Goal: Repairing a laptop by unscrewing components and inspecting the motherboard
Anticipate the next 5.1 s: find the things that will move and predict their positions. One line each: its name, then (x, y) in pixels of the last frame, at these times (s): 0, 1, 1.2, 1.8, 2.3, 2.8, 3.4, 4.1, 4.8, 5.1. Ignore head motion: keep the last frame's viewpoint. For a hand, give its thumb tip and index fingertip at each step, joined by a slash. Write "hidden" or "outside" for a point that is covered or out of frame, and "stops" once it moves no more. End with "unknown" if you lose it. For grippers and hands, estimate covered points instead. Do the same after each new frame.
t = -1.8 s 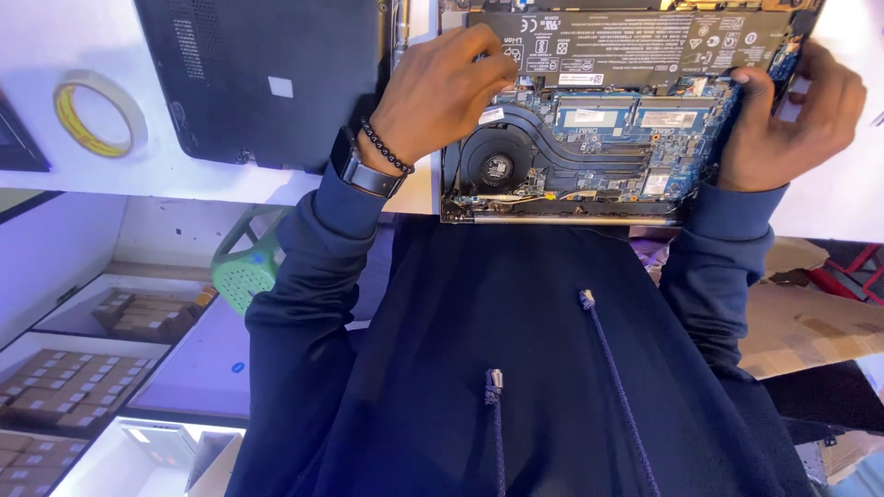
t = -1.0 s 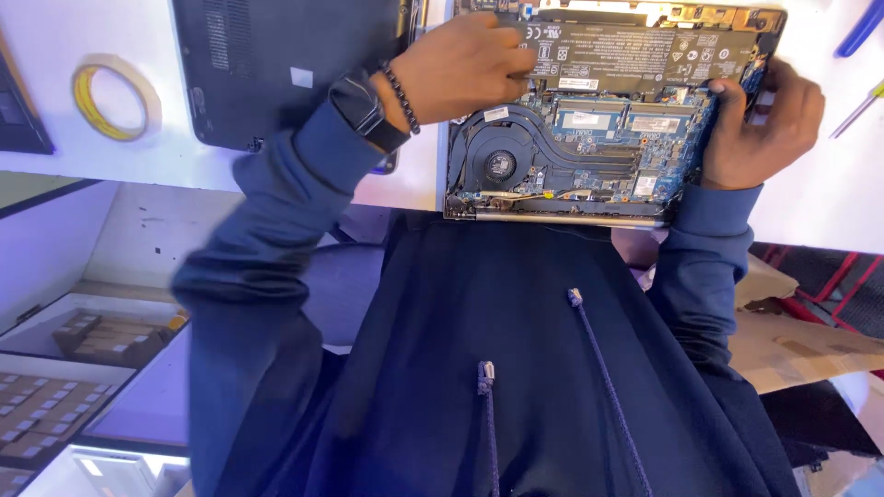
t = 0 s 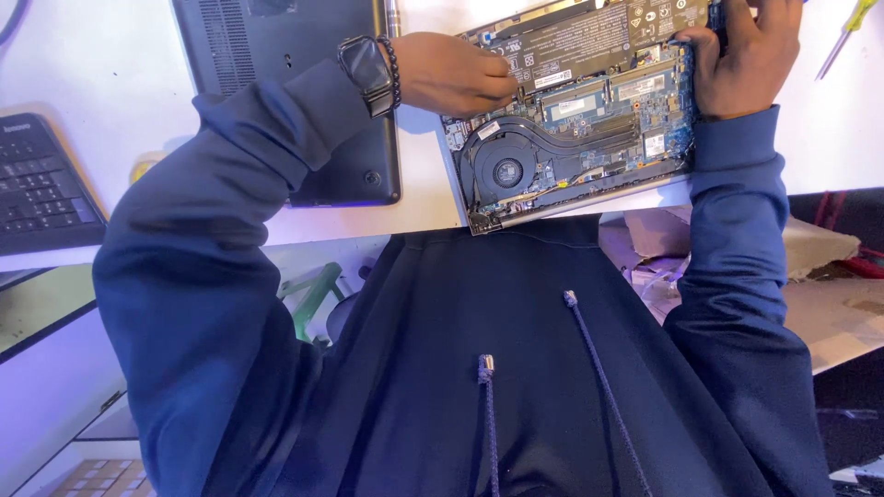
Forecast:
left hand: (485, 99)/(507, 93) (482, 101)/(477, 107) (486, 107)/(481, 115) (465, 94)/(478, 90) (478, 114)/(486, 91) (492, 112)/(493, 100) (496, 121)/(494, 109) (496, 146)/(484, 130) (498, 129)/(498, 118) (503, 145)/(496, 119)
right hand: (679, 14)/outside (674, 19)/outside (676, 21)/outside (675, 24)/outside (677, 19)/outside (704, 42)/(733, 16) (703, 54)/(738, 17) (498, 106)/(495, 103) (508, 89)/(500, 100) (502, 98)/(497, 101)

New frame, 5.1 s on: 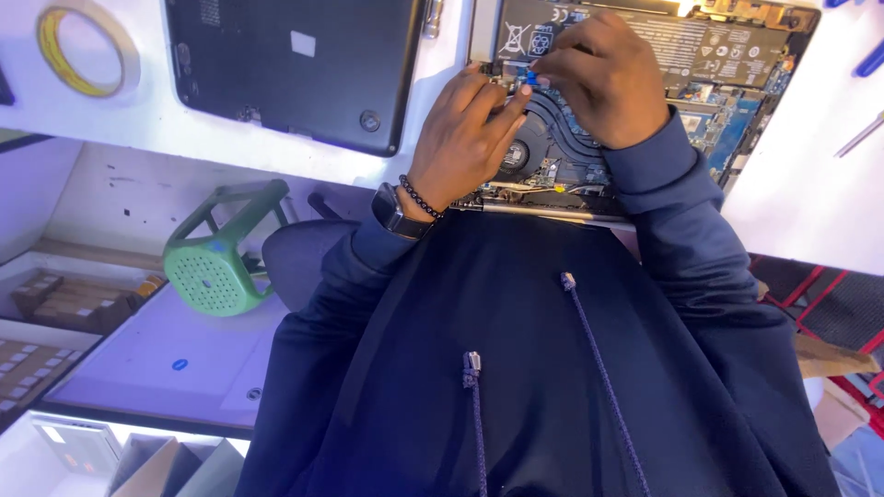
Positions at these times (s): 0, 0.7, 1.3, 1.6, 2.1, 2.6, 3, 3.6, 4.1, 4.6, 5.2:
left hand: (523, 118)/(529, 86) (519, 113)/(527, 90) (517, 93)/(519, 72) (525, 72)/(519, 71) (512, 67)/(522, 70) (508, 70)/(525, 68) (511, 73)/(528, 66) (507, 75)/(527, 69) (517, 82)/(528, 73) (538, 87)/(513, 88) (541, 66)/(532, 68)
right hand: (544, 63)/(537, 65) (538, 62)/(540, 63) (544, 58)/(538, 65) (553, 66)/(544, 66) (549, 66)/(544, 69) (559, 61)/(544, 70) (561, 60)/(546, 68) (562, 61)/(545, 62) (559, 68)/(544, 69) (567, 67)/(555, 76) (789, 151)/(790, 157)

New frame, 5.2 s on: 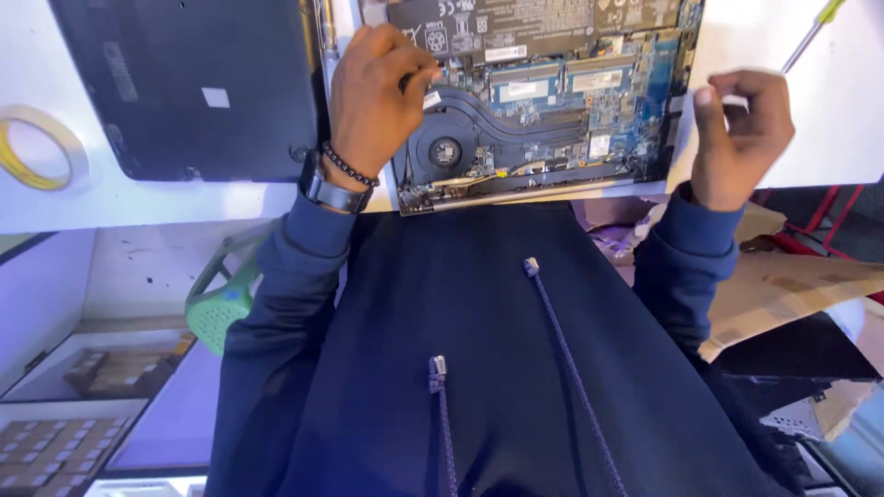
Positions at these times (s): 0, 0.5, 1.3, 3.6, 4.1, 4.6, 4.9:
open laptop with exposed motherboard: (539, 86) (537, 89) (552, 64) stops
left hand: (437, 63)/(430, 68) (451, 142)/(436, 98) (575, 165)/(586, 141) unknown
right hand: (707, 83)/(714, 87) (650, 164)/(688, 141) (696, 150)/(713, 143) (707, 140)/(699, 137) stops

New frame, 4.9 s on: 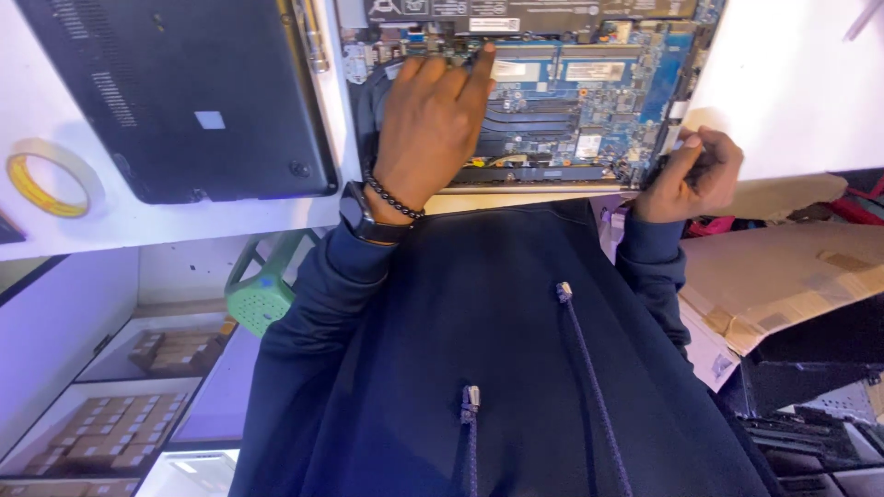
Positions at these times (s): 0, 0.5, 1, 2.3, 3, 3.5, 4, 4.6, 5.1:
left hand: (492, 82)/(491, 43) (463, 102)/(493, 49) (468, 128)/(493, 79) (407, 142)/(371, 102) (430, 99)/(405, 53) (404, 87)/(408, 56) (408, 88)/(402, 40) (393, 77)/(377, 72) (389, 189)/(359, 141)
right hand: (705, 140)/(701, 134) (710, 143)/(701, 139) (714, 137)/(708, 131) (721, 142)/(720, 134) (714, 142)/(713, 133) (711, 143)/(714, 137) (716, 138)/(715, 136) (720, 140)/(716, 139) (653, 155)/(673, 143)

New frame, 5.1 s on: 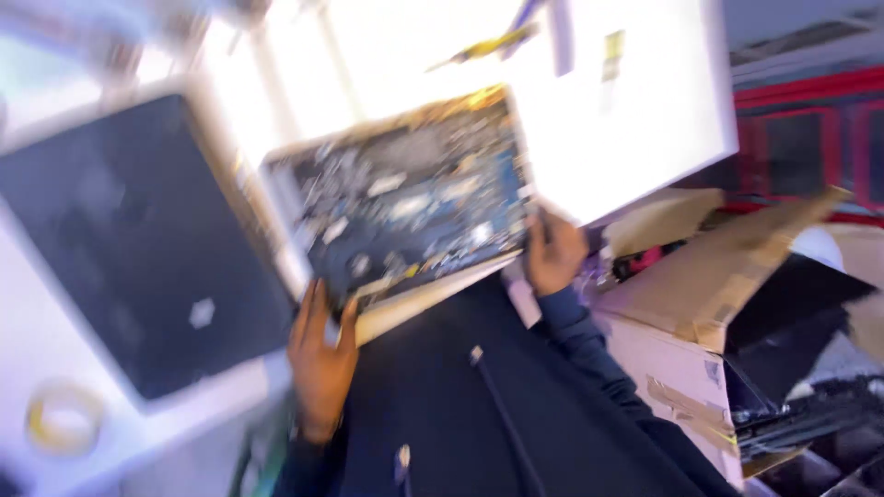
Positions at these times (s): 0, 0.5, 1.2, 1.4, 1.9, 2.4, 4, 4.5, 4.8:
open laptop with exposed motherboard: (409, 202) (418, 231) (447, 219) (451, 224) (477, 244) (473, 223) (438, 228) stops
small screwdriver with translucent yellow handle: (610, 69) (610, 69) (610, 69) (610, 69) (610, 69) (610, 69) hidden (486, 229) (480, 251)
left hand: (354, 309)/(322, 282) (352, 320)/(336, 300) (443, 332)/(436, 325) (476, 323)/(479, 324) (481, 356)/(464, 324) (412, 210)/(364, 185) (377, 332)/(338, 312) (388, 328)/(346, 295) (413, 318)/(397, 289)
right hand: (534, 221)/(543, 209) (544, 256)/(555, 247) (539, 150)/(544, 131) (496, 155)/(523, 119) (533, 257)/(537, 202) (559, 280)/(526, 256) unknown

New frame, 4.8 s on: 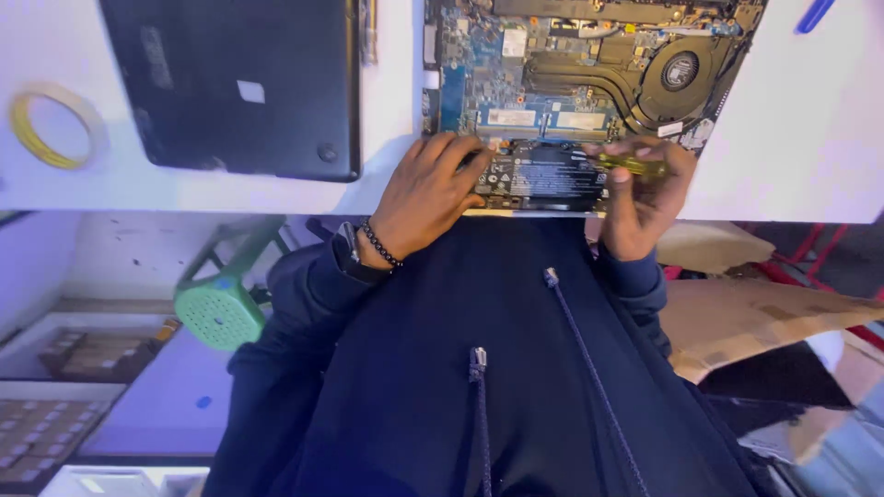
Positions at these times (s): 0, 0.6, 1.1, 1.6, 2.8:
small screwdriver with translucent yellow handle: (613, 162) (574, 158) hidden hidden hidden
left hand: (484, 199)/(489, 156) (494, 196)/(496, 166) (525, 170)/(523, 144) (509, 177)/(538, 114) (603, 186)/(562, 171)
right hand: (619, 165)/(640, 155) (572, 151)/(578, 154) (561, 169)/(565, 174) (559, 170)/(524, 175) (553, 166)/(566, 131)

